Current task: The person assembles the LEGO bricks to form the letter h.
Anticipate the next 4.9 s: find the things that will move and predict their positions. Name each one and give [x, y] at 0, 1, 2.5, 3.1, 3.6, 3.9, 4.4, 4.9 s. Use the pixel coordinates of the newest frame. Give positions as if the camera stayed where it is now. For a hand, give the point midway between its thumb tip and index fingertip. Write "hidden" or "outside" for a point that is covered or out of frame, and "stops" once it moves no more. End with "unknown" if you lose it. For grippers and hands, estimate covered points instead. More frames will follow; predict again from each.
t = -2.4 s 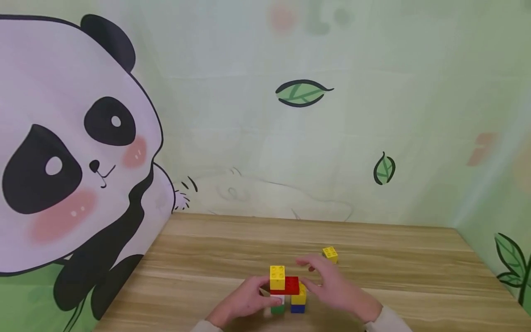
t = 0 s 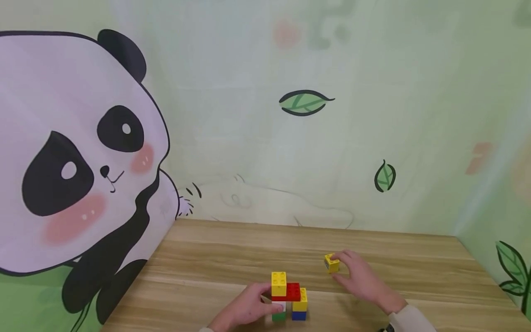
yellow square LEGO brick: [333, 264] [332, 261] [332, 265] [330, 270] [325, 273] [328, 271] [323, 271] [324, 271]
right hand: [323, 259] [323, 253] [320, 256] [316, 261] [311, 263] stops

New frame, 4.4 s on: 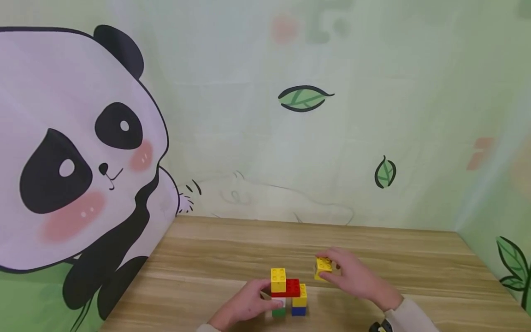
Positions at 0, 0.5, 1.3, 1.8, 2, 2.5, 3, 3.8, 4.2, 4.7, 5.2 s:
yellow square LEGO brick: [323, 267] [323, 268] [323, 269] [321, 270] [321, 272] [320, 273] [318, 279] [311, 274] [301, 272] [294, 268] [292, 265]
right hand: [309, 258] [309, 258] [309, 259] [306, 261] [306, 261] [305, 262] [303, 268] [297, 265] [288, 263] [281, 258] [279, 256]

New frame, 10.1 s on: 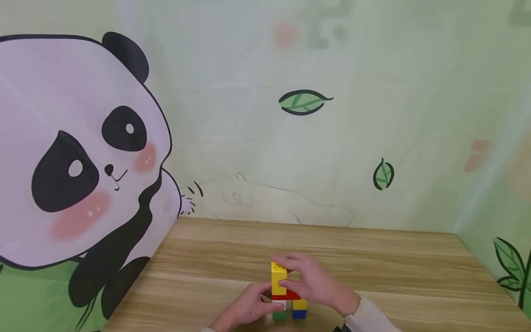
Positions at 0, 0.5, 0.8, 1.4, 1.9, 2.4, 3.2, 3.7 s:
yellow square LEGO brick: [279, 271] [278, 271] [279, 270] [278, 269] [278, 269] [286, 254] [289, 242] [288, 247]
multicolored LEGO structure: [287, 297] [287, 297] [287, 297] [287, 297] [287, 297] [293, 288] [297, 279] [296, 279]
right hand: [270, 263] [269, 262] [270, 262] [284, 266] [292, 281] [297, 275] stops

